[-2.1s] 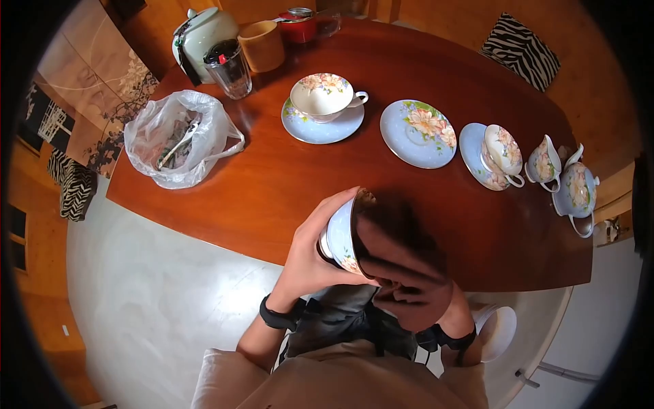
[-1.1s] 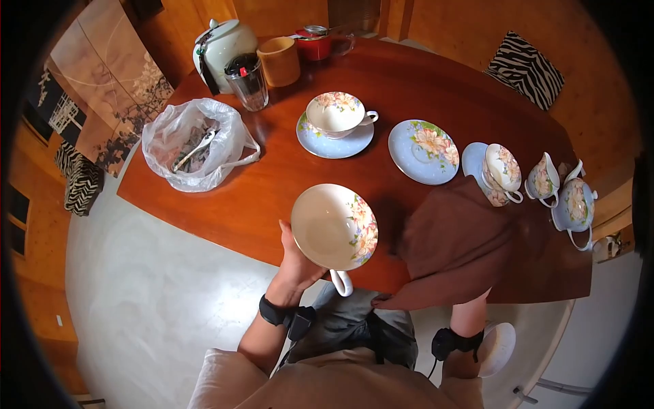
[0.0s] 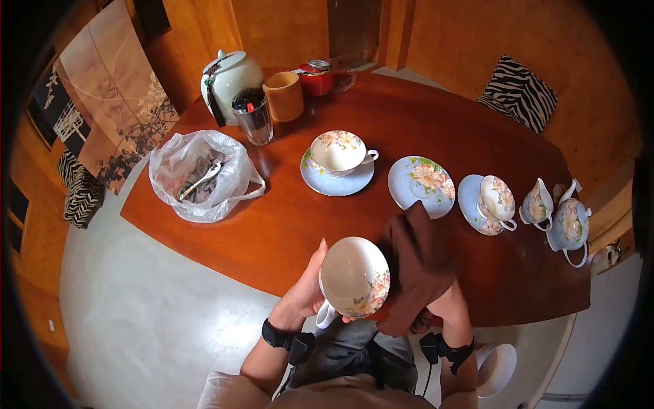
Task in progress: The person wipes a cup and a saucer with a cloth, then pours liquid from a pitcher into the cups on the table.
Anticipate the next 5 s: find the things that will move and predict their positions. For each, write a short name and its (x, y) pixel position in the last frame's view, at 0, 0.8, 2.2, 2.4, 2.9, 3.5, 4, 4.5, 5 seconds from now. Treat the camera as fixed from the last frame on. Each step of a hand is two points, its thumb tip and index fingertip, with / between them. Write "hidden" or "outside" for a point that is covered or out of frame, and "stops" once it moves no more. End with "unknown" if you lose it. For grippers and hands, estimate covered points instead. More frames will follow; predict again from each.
blue floral teacup: (354, 278) (350, 283) (346, 273) (351, 274) (355, 288) (348, 292) (351, 293) stops
brown cloth: (417, 266) (414, 262) (410, 270) (416, 276) (391, 268) (388, 251) (367, 257) (378, 247) (355, 252)
left hand: (307, 238)/(353, 248) (319, 237)/(353, 254) (309, 232)/(353, 246) (315, 234)/(356, 248) (321, 241)/(357, 257) (334, 247)/(360, 248) (338, 250)/(351, 239) (345, 253)/(357, 251) (334, 254)/(351, 251)
right hand: (393, 270)/(405, 218) (414, 237)/(408, 230) (406, 261)/(408, 249) (410, 277)/(418, 257) (393, 275)/(395, 263) (390, 241)/(389, 236) (383, 260)/(379, 254) (370, 251)/(376, 244) (371, 253)/(372, 245)

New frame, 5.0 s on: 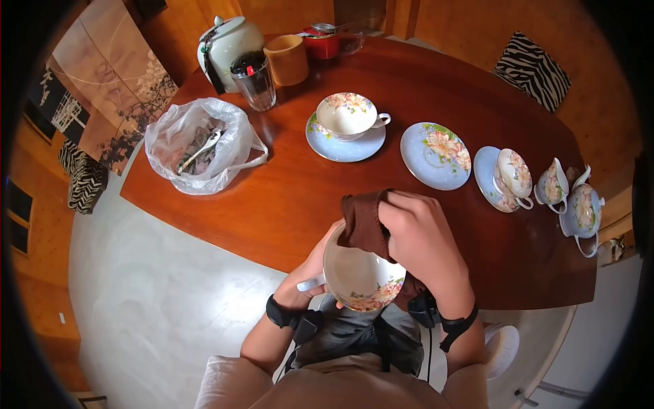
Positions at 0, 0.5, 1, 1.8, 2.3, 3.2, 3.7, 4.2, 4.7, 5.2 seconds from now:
blue floral teacup: (363, 269) (360, 266) (361, 272) (364, 270) (367, 272) (356, 275) (372, 267) (370, 256) (375, 274) (363, 257)
brown cloth: (366, 225) (418, 228) (380, 226) (398, 227) (419, 216) (378, 216) (407, 221) (415, 246) (400, 220) (413, 249)
left hand: (343, 225)/(361, 222) (340, 213)/(362, 222) (344, 224)/(362, 221) (345, 212)/(370, 233) (354, 214)/(377, 229) (353, 223)/(372, 228) (354, 221)/(375, 226) (346, 212)/(370, 220) (361, 221)/(386, 235) (305, 218)/(364, 215)
right hand: (384, 226)/(385, 217) (412, 204)/(415, 179) (374, 234)/(375, 218) (390, 232)/(392, 214) (408, 208)/(414, 184) (369, 224)/(372, 201) (417, 220)/(419, 220) (413, 240)/(415, 228) (417, 226)/(418, 222) (418, 240)/(420, 224)

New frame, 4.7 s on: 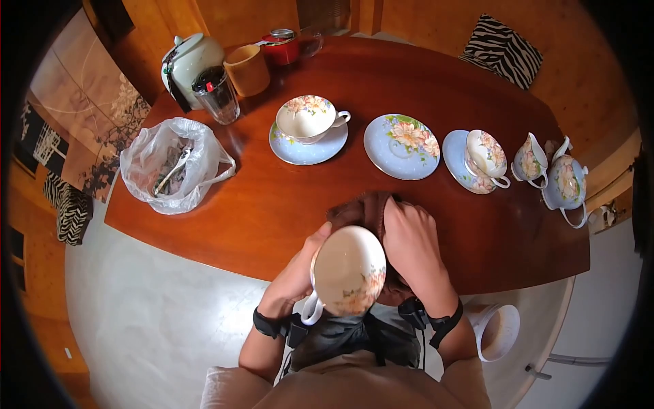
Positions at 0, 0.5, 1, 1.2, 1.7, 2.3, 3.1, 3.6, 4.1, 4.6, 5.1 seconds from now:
blue floral teacup: (348, 272) (333, 257) (313, 235) (318, 242) (329, 249) (328, 249) (330, 241) (327, 228) (327, 234) (336, 237) (340, 240)
brown cloth: (368, 216) (386, 243) (386, 247) (390, 252) (405, 242) (383, 251) (388, 264) (387, 264) (383, 265) (386, 258) (392, 251)
left hand: (325, 221)/(356, 232) (268, 225)/(331, 215) (325, 271)/(297, 191) (329, 275)/(307, 205) (332, 277)/(322, 216) (327, 258)/(326, 212) (333, 280)/(317, 206) (327, 254)/(295, 183) (344, 266)/(308, 203) (362, 272)/(320, 209) (362, 274)/(328, 209)
right hand: (386, 220)/(387, 215) (390, 233)/(390, 217) (395, 231)/(395, 213) (405, 234)/(406, 212) (399, 262)/(426, 226) (355, 277)/(369, 212) (364, 264)/(370, 228) (376, 267)/(381, 229) (366, 272)/(373, 236) (362, 270)/(370, 240) (364, 265)/(382, 225)

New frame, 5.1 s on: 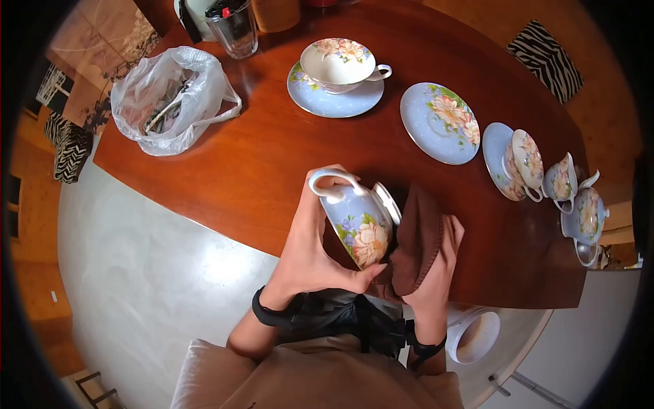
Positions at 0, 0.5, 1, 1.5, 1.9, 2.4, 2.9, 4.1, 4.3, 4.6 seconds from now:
blue floral teacup: (360, 223) (343, 206) (332, 199) (335, 212) (332, 216) (328, 214) (335, 209) (328, 208) (337, 210) (331, 201)
brown cloth: (414, 245) (406, 247) (394, 256) (394, 254) (400, 254) (392, 257) (389, 262) (392, 255) (392, 255) (382, 254)
left hand: (377, 269)/(352, 180) (331, 227)/(328, 160) (268, 178)/(321, 159) (263, 180)/(327, 167) (255, 184)/(322, 172) (271, 181)/(329, 171) (276, 181)/(327, 165) (266, 169)/(336, 169) (267, 171)/(335, 169) (261, 173)/(326, 165)
right hand: (377, 254)/(409, 211) (386, 254)/(410, 211) (366, 272)/(388, 233) (363, 269)/(386, 225) (362, 273)/(391, 224) (367, 276)/(385, 236) (370, 287)/(381, 251) (369, 268)/(382, 226) (366, 270)/(387, 218) (373, 267)/(375, 244)

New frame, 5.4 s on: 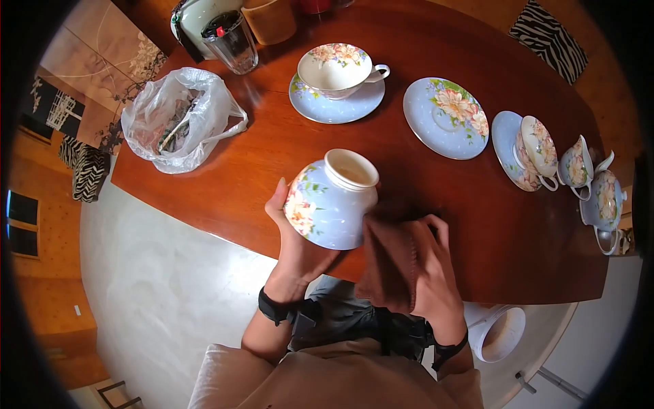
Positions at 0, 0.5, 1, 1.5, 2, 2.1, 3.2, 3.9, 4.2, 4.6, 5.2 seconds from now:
blue floral teacup: (331, 201) (324, 196) (323, 196) (332, 202) (318, 199) (319, 200) (333, 216) (337, 220) (322, 232) (323, 238) (334, 239)
brown cloth: (389, 261) (389, 264) (385, 264) (395, 257) (391, 266) (393, 262) (399, 259) (373, 275) (399, 280) (404, 270) (405, 279)
left hand: (274, 179)/(343, 168) (265, 174)/(345, 161) (268, 176)/(345, 160) (267, 188)/(329, 169) (269, 172)/(349, 160) (270, 173)/(350, 160) (293, 177)/(346, 164) (296, 182)/(357, 164) (281, 182)/(344, 165) (261, 200)/(339, 162) (278, 225)/(334, 173)
right hand: (371, 289)/(381, 235) (385, 287)/(385, 261) (376, 288)/(380, 249) (372, 281)/(385, 234) (383, 284)/(388, 252) (383, 285)/(390, 245) (378, 283)/(387, 237) (371, 304)/(354, 287) (376, 309)/(381, 268) (376, 305)/(386, 254) (385, 295)/(395, 254)

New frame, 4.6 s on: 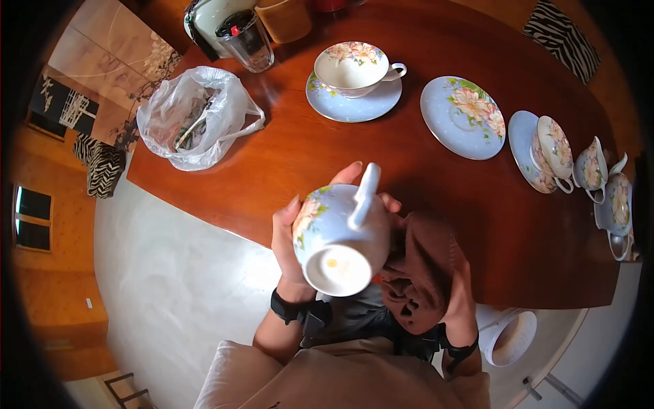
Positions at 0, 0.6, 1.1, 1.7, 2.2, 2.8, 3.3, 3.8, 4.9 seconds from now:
blue floral teacup: (340, 237) (351, 239) (356, 239) (348, 224) (315, 207) (263, 165) (263, 149) stops
brown cloth: (419, 271) (420, 280) (420, 279) (422, 270) (420, 256) (471, 257) (469, 256) (470, 259) (480, 260)
left hand: (278, 198)/(357, 161) (295, 223)/(352, 172) (313, 240)/(357, 177) (283, 204)/(341, 158) (289, 223)/(302, 140) (275, 199)/(263, 125) (277, 182)/(271, 114) (457, 128)/(455, 97) (435, 75)/(424, 75)
right hand: (390, 306)/(402, 254) (400, 296)/(412, 254) (416, 270)/(411, 247) (400, 274)/(417, 228) (422, 258)/(433, 224) (484, 242)/(496, 214) (484, 245)/(493, 215) (479, 251)/(494, 217) (490, 246)/(520, 211)

